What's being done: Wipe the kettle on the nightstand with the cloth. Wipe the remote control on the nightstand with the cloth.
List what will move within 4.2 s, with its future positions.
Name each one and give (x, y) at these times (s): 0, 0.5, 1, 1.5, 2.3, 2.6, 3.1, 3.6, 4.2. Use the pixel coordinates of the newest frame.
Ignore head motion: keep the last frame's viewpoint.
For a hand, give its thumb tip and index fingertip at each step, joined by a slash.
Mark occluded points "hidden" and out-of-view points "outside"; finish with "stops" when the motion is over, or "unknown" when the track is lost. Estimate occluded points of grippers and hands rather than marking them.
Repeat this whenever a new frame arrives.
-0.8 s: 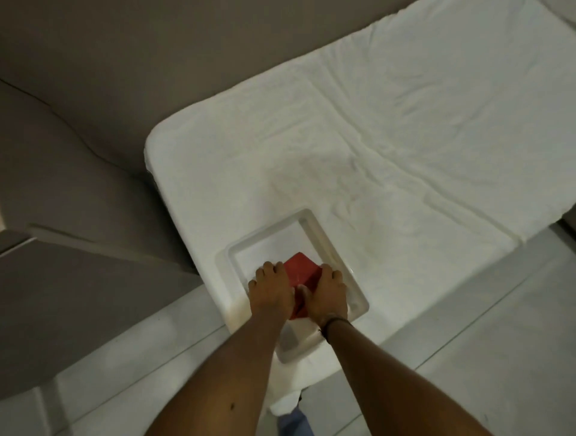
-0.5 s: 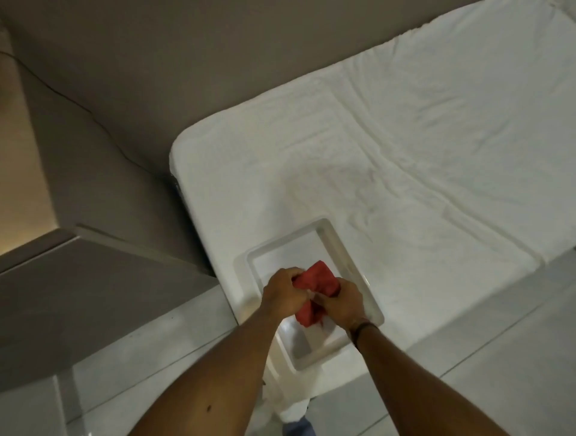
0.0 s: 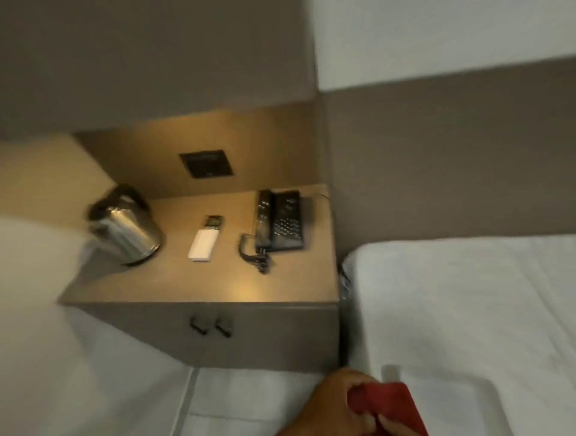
red cloth: (389, 409) (179, 313) (148, 212) (125, 211) (140, 246) (187, 244) (208, 200) (194, 229) (197, 226)
left hand: (381, 414)/(378, 395) (122, 269)/(95, 228) (127, 241)/(110, 191) (115, 233)/(109, 194) (127, 242)/(109, 191) (174, 247)/(164, 214) (206, 254)/(193, 236) (204, 253)/(193, 237) (205, 254)/(195, 239)

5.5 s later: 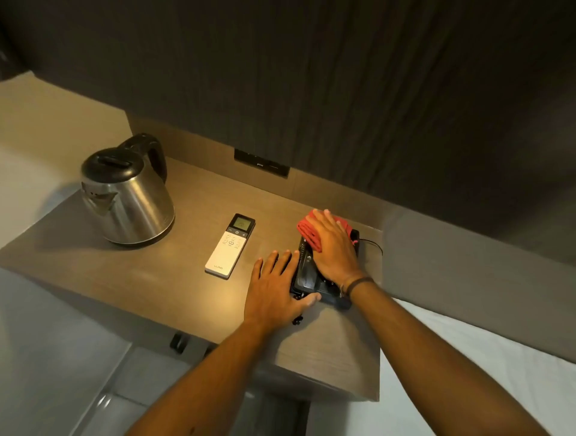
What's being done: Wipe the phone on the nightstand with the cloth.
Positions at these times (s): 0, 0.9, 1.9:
red cloth: (320, 230) (342, 234) outside
left hand: (318, 292)/(296, 252) (319, 291)/(294, 250) outside
right hand: (316, 245)/(310, 218) (337, 242)/(334, 228) outside

